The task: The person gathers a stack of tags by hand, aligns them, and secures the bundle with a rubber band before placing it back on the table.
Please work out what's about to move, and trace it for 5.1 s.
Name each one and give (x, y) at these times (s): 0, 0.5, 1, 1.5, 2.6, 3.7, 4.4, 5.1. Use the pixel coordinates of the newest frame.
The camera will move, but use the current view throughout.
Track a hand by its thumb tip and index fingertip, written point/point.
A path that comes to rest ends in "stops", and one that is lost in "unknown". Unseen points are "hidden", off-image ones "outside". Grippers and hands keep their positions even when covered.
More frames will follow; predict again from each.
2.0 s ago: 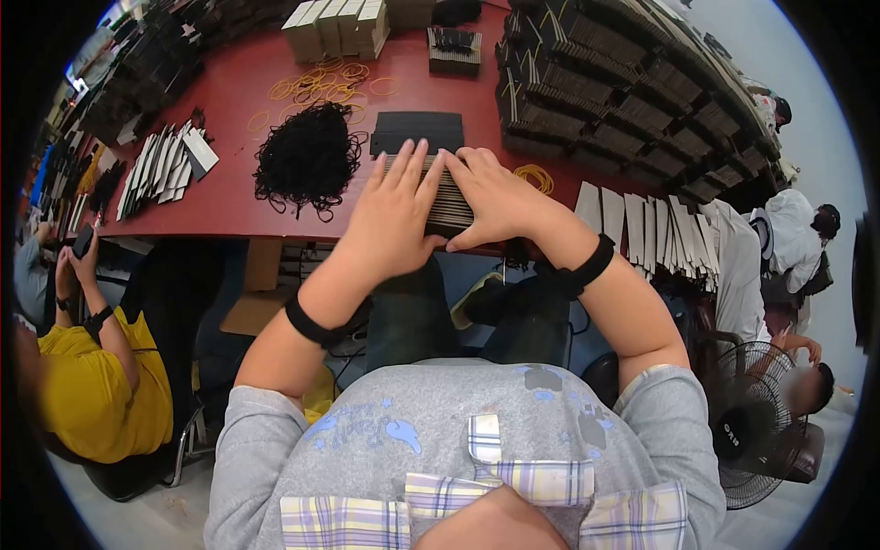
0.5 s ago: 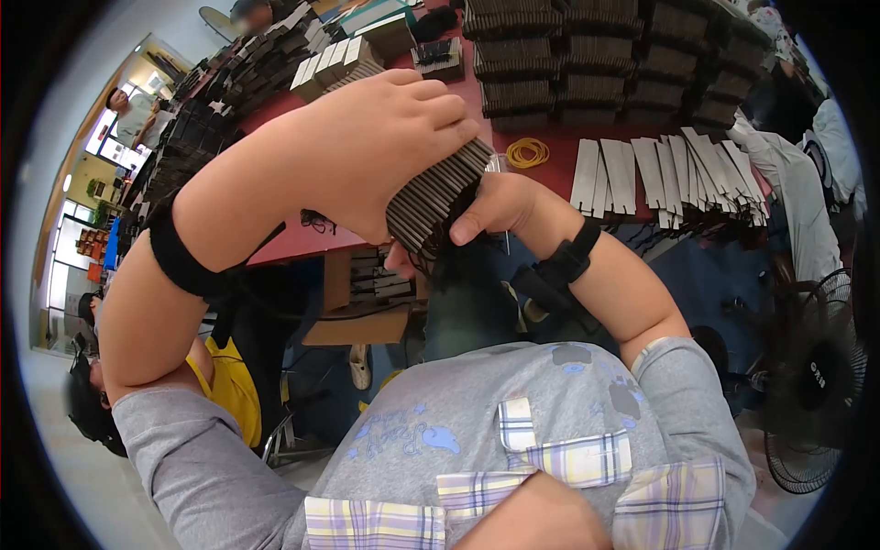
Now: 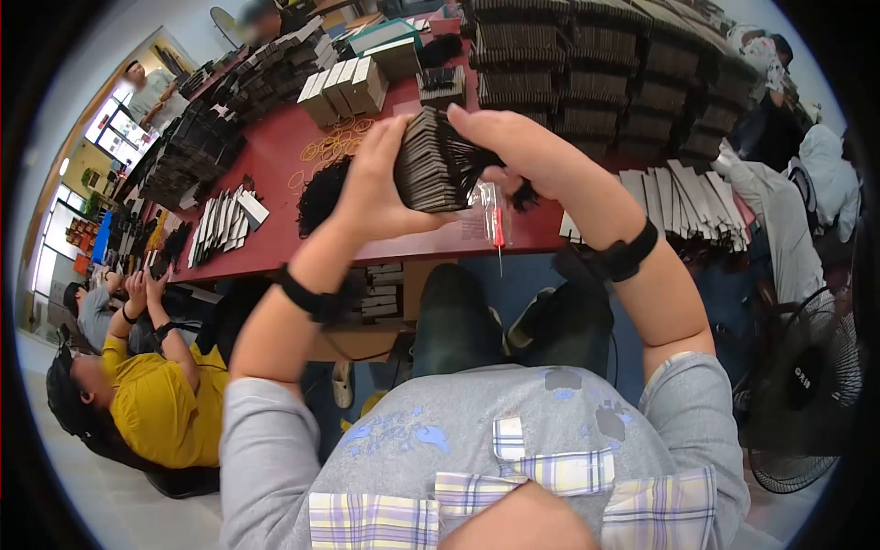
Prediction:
stack of black tags with strings: (437, 161) (444, 190) (445, 181) (443, 177) (443, 190) (424, 176) (438, 183) (469, 222)
yellow rubber band: hidden hidden hidden hidden hidden (511, 180) (508, 139) (453, 172)
left hand: (447, 211)/(422, 118) (482, 214)/(408, 156) (483, 214)/(397, 155) (481, 208)/(397, 156) (473, 230)/(422, 157) (439, 201)/(413, 144) (455, 219)/(421, 151) (474, 269)/(458, 162)
right hand: (451, 110)/(459, 145) (413, 152)/(441, 161) (422, 154)/(431, 151) (427, 152)/(427, 146) (438, 185)/(472, 165) (518, 190)/(520, 179) (522, 129)/(511, 136) (444, 186)/(467, 175)

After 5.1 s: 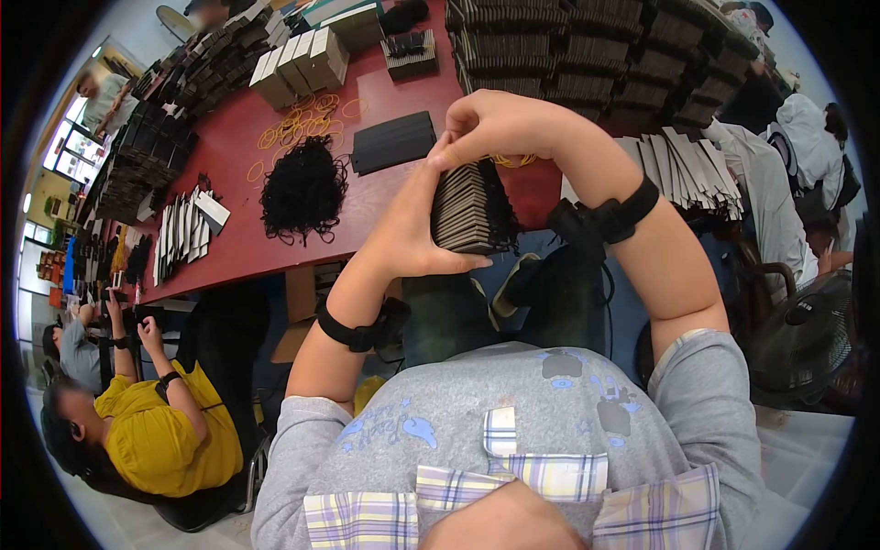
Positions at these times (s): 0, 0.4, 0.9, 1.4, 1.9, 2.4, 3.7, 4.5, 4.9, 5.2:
stack of black tags with strings: (470, 206) (463, 201) (443, 169) (416, 147) (401, 140) (388, 129) (475, 144) (448, 170) (397, 175) (409, 178)
yellow rubber band: (447, 148) (465, 145) (461, 195) (449, 173) (448, 175) (433, 183) (464, 137) (437, 171) (395, 195) (401, 177)
left hand: (478, 260)/(452, 137) (475, 263)/(449, 149) (468, 217)/(416, 137) (453, 173)/(383, 119) (437, 151)/(363, 109) (425, 130)/(337, 99) (491, 179)/(422, 84) (449, 222)/(427, 82) (376, 226)/(407, 90) (357, 181)/(385, 120)
right hand: (438, 167)/(461, 151) (471, 139)/(481, 134) (483, 278)/(508, 266) (511, 211)/(536, 211) (515, 241)/(552, 239) (509, 271)/(522, 265) (435, 124)/(444, 60) (500, 76)/(458, 106) (468, 137)/(453, 94) (438, 174)/(438, 131)

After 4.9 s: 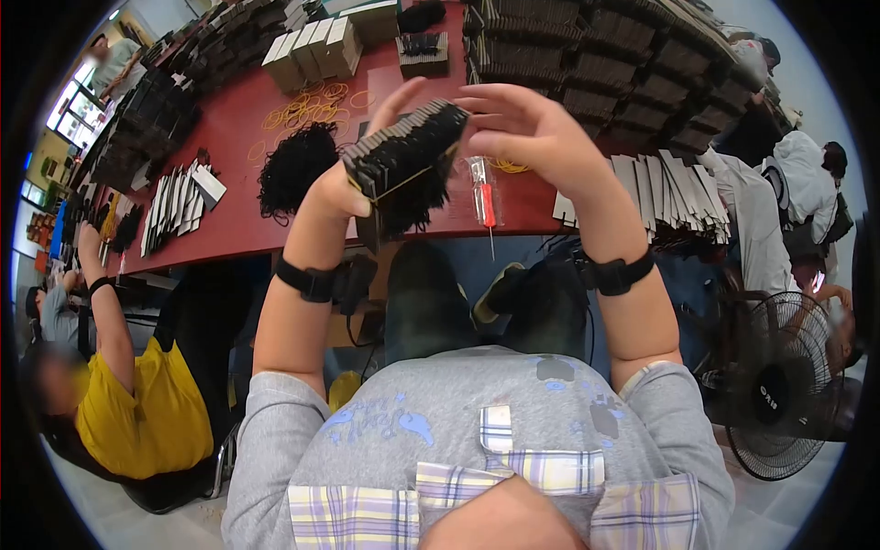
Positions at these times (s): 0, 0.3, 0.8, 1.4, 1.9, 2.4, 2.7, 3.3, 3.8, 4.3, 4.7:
stack of black tags with strings: (406, 162) (414, 169) (391, 189) (397, 192) (389, 188) (396, 179) (402, 177) (399, 178) (406, 160) (418, 159) (417, 161)
yellow rubber band: (401, 181) (406, 167) hidden hidden hidden (388, 169) (393, 169) (389, 169) (398, 169) (407, 168) (414, 168)
left hand: (383, 207)/(423, 84) (364, 166)/(397, 111) (366, 178)/(363, 165) (385, 199)/(380, 190) (378, 206)/(361, 199) (373, 212)/(370, 201) (381, 214)/(384, 204) (379, 195)/(360, 179) (402, 173)/(395, 130) (414, 178)/(405, 150) (419, 189)/(414, 160)
right hand: (478, 135)/(467, 94) (443, 168)/(446, 127) (354, 158)/(354, 145) (359, 155)/(359, 152) (359, 155)/(351, 151) (351, 139)/(353, 135) (354, 146)/(360, 147) (365, 145)/(352, 126) (420, 182)/(416, 118) (428, 169)/(425, 139) (423, 176)/(424, 145)

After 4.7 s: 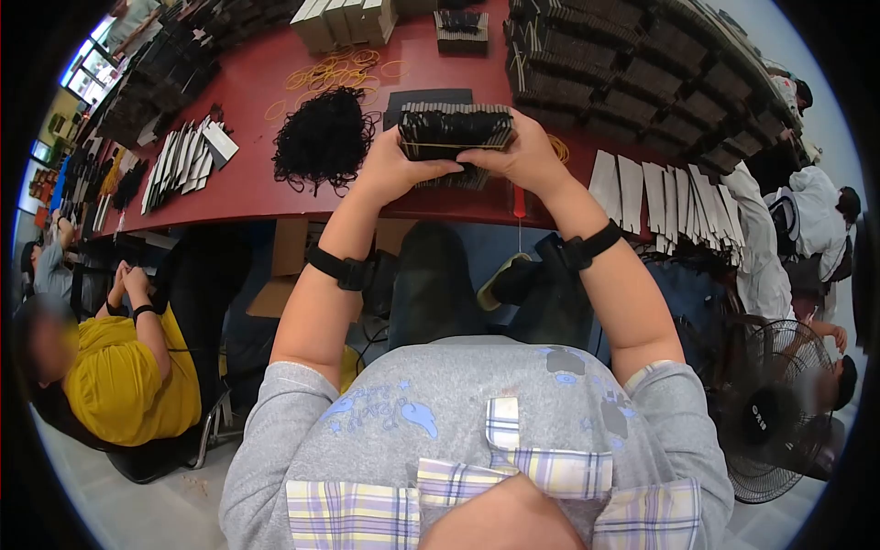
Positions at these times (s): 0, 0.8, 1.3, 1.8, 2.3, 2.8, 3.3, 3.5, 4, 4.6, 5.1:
left hand: (453, 168)/(451, 137) (430, 176)/(419, 92) (468, 179)/(456, 178) (477, 183)/(453, 194) (474, 194)/(463, 196) (455, 181)/(441, 189) (410, 127)/(391, 80) (443, 152)/(438, 113) (424, 167)/(406, 169) (427, 199)/(405, 199) (443, 162)/(441, 135)
right hand: (461, 155)/(465, 123) (484, 147)/(485, 96) (470, 142)/(480, 113) (471, 136)/(483, 110) (472, 144)/(480, 119) (464, 176)/(477, 108) (485, 140)/(487, 83) (478, 155)/(475, 118) (457, 165)/(467, 127) (460, 187)/(469, 140) (476, 168)/(471, 139)

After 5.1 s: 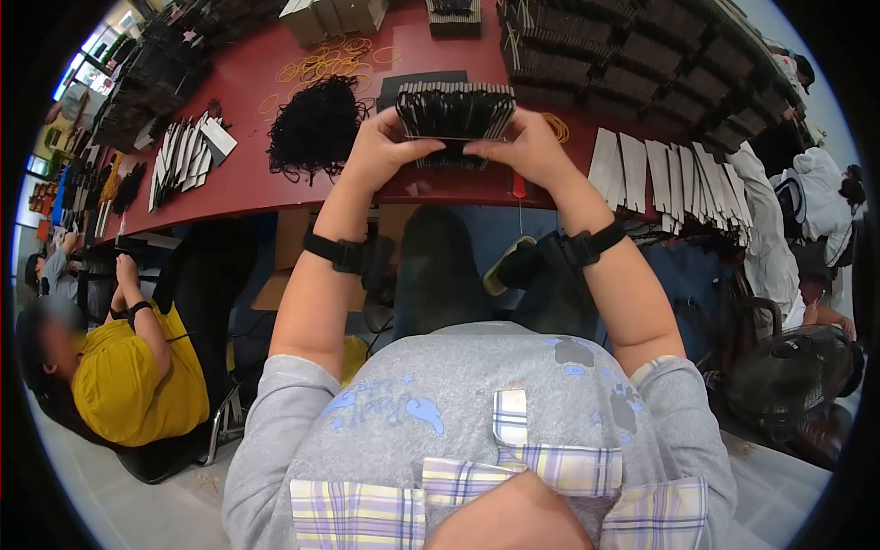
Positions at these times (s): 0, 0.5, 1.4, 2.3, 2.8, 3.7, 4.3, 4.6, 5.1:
stack of black tags with strings: (455, 120) (457, 120) (456, 117) (469, 109) (472, 110) (461, 136) stops
yellow rubber band: (454, 139) (457, 147) (456, 151) (468, 132) (468, 139) (459, 168) stops
left hand: (438, 144)/(435, 117) (434, 154)/(432, 121) (441, 167)/(440, 127) (461, 172)/(465, 147) (457, 174)/(462, 148) (438, 148)/(440, 106) (430, 110)/(449, 94) (421, 93)/(447, 80) (411, 114)/(428, 88)
right hand: (472, 149)/(466, 120) (473, 161)/(466, 128) (469, 164)/(469, 114) (464, 159)/(479, 99) (463, 160)/(483, 98) (469, 157)/(478, 116) (475, 131)/(476, 102) (493, 98)/(465, 80) (491, 94)/(474, 79)

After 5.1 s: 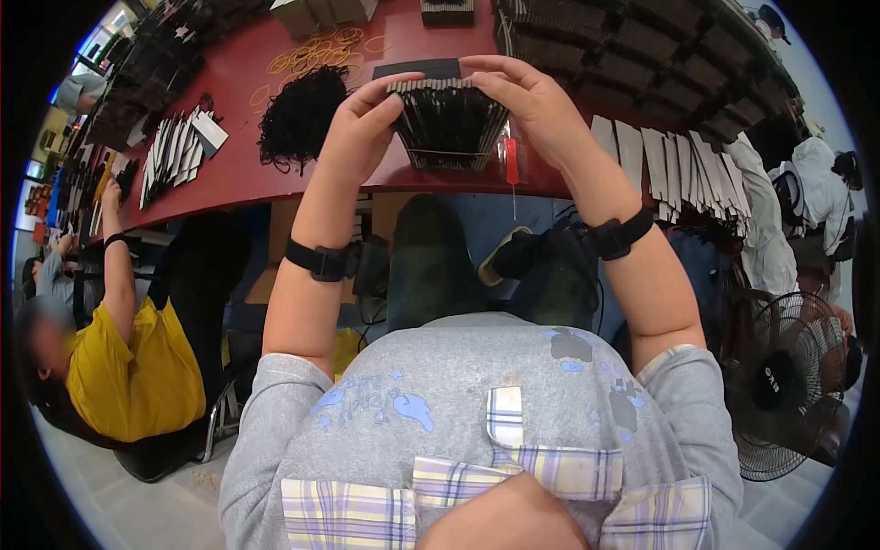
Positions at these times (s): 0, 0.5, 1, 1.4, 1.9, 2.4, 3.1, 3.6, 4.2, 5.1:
stack of black tags with strings: (448, 122) (450, 122) (453, 115) (463, 102) (453, 113) (462, 111) (462, 116) (464, 109) (469, 86) outside
yellow rubber band: (448, 153) (448, 154) (456, 150) (452, 122) (452, 148) (457, 147) (469, 150) (462, 143) (489, 126) hidden
left hand: (399, 100)/(417, 73) (419, 124)/(420, 84) (433, 161)/(433, 128) (428, 145)/(423, 105) (423, 132)/(420, 72) (453, 119)/(445, 85) (447, 148)/(444, 110) (449, 165)/(445, 122) (398, 137)/(416, 88) outside
right hand: (482, 78)/(465, 64) (469, 144)/(467, 107) (470, 167)/(464, 128) (475, 140)/(471, 105) (474, 131)/(475, 78) (475, 116)/(473, 83) (467, 133)/(471, 94) (464, 162)/(470, 99) (488, 131)/(500, 66) (580, 162)/(571, 133)

